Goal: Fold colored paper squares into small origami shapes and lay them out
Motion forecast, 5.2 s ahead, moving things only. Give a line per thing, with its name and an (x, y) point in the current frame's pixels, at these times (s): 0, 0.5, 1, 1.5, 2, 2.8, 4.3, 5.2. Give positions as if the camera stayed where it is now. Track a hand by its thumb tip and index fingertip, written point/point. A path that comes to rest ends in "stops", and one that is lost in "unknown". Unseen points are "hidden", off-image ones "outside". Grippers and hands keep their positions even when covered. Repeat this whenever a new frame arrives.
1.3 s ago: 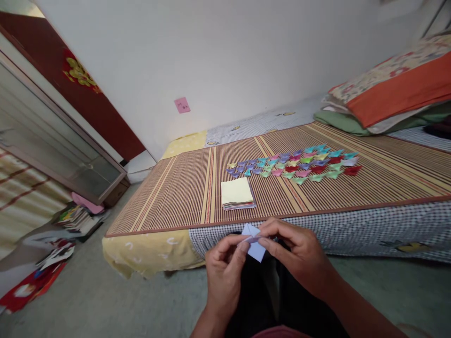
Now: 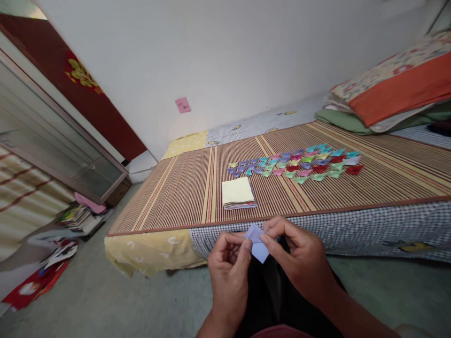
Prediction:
lavender folded origami paper: (257, 244) (258, 247) (258, 249) (263, 255) (264, 253) (253, 243) (249, 244) (259, 251)
left hand: (250, 238)/(247, 249) (250, 239)/(247, 239) (251, 240)/(251, 235) (255, 243)/(254, 239) (257, 242)/(261, 255) (252, 237)/(253, 247) (248, 241)/(251, 249) (249, 240)/(255, 260)
right hand: (264, 233)/(270, 247) (262, 235)/(273, 250) (262, 237)/(272, 252) (258, 234)/(260, 244) (260, 232)/(264, 243) (258, 235)/(266, 251) (253, 238)/(260, 253) (256, 237)/(261, 246)

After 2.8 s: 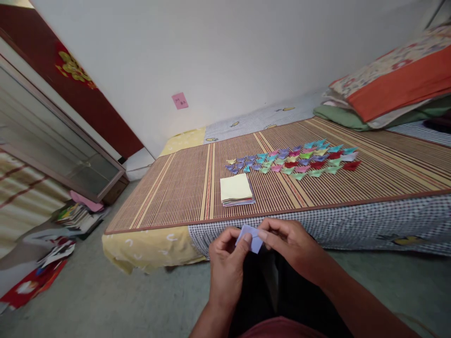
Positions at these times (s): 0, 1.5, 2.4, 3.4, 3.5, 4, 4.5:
lavender folded origami paper: (252, 238) (247, 240) (257, 247) (243, 231) (243, 230) (244, 238) (244, 245)
left hand: (251, 233)/(251, 243) (246, 237)/(249, 245) (247, 236)/(253, 255) (244, 233)/(245, 244) (243, 232)/(245, 236) (242, 237)/(247, 238) (247, 250)/(248, 247)
right hand: (256, 231)/(264, 247) (252, 233)/(258, 249) (254, 233)/(259, 241) (249, 237)/(253, 244) (246, 239)/(249, 243) (254, 240)/(244, 231) (252, 244)/(246, 250)

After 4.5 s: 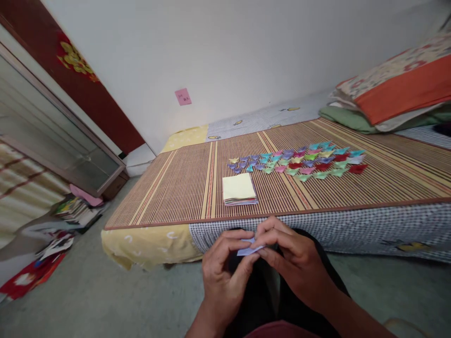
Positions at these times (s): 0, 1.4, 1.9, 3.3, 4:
lavender folded origami paper: (250, 248) (253, 235) (253, 235) (255, 237) (259, 242)
left hand: (253, 253)/(254, 250) (248, 237)/(248, 246) (249, 235)/(245, 245) (252, 234)/(246, 244) (259, 241)/(259, 252)
right hand: (259, 247)/(253, 253) (261, 235)/(269, 246) (260, 236)/(268, 247) (258, 235)/(260, 249) (259, 230)/(261, 246)

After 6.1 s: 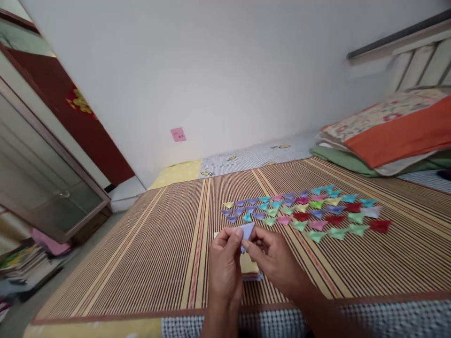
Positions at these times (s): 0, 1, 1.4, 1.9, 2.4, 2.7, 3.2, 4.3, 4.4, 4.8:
lavender folded origami paper: (245, 233) (231, 227) (236, 227) (240, 224) (241, 222) (239, 224) (238, 226) (241, 229) stops
left hand: (242, 229)/(239, 237) (227, 220)/(225, 224) (232, 223)/(229, 225) (236, 220)/(233, 220) (242, 224)/(239, 220) (241, 225)/(238, 221) (236, 229)/(237, 224) (246, 226)/(252, 238) (243, 225)/(252, 240) (250, 228)/(255, 239)
right hand: (241, 240)/(244, 252) (235, 229)/(240, 239) (237, 226)/(241, 231) (245, 222)/(243, 228) (248, 223)/(241, 222) (247, 222)/(237, 220) (247, 224)/(240, 225) (244, 220)/(243, 228) stops

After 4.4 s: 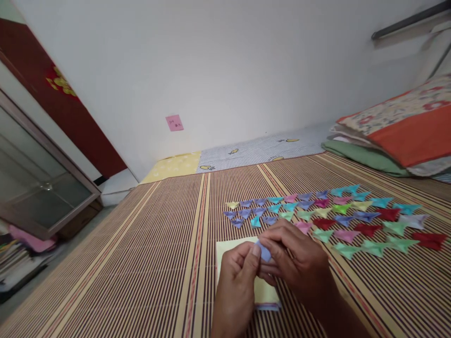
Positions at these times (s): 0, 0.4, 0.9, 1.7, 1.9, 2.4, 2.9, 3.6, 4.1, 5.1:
lavender folded origami paper: (264, 252) (262, 247) (258, 246) (254, 253) (254, 252) (255, 254) (249, 248) (245, 242) stops
left hand: (264, 244)/(276, 267) (273, 249)/(280, 264) (265, 250)/(270, 265) (250, 245)/(264, 267) (258, 249)/(259, 265) (258, 261)/(255, 250) (245, 249)/(248, 244) (245, 244)/(248, 246) (244, 243)/(245, 248) (245, 241)/(245, 243)
right hand: (267, 236)/(262, 246) (265, 233)/(266, 247) (260, 240)/(266, 258) (255, 241)/(256, 253) (254, 243)/(258, 250) (258, 238)/(255, 243) (254, 251)/(254, 249) (249, 242)/(252, 250) stops

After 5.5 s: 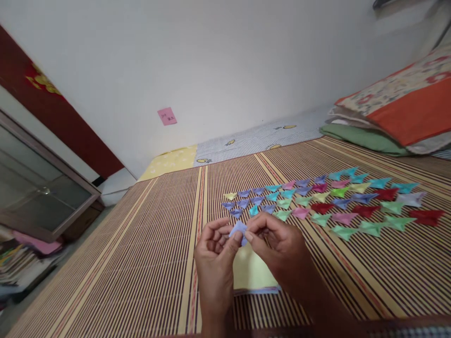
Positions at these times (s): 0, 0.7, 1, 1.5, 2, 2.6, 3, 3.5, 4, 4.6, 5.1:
lavender folded origami paper: (239, 232) (239, 232) (240, 232) (241, 235) (240, 234) (245, 237) (245, 237) (245, 227) (245, 239) (249, 236) (244, 230)
left hand: (240, 230)/(232, 226) (242, 231)/(242, 237) (244, 233)/(245, 236) (247, 234)/(245, 240) (244, 233)/(242, 238) (245, 232)/(245, 242) (245, 231)/(246, 243) (234, 225)/(247, 228) (243, 231)/(251, 243) (249, 245)/(255, 232) (240, 237)/(239, 234)
right hand: (247, 232)/(249, 241) (246, 230)/(245, 237) (250, 229)/(248, 237) (249, 233)/(246, 237) (246, 232)/(247, 240) (249, 233)/(253, 244) (249, 233)/(254, 245) (252, 228)/(248, 236) (251, 229)/(250, 232) (253, 228)/(257, 227) (249, 237)/(249, 228)

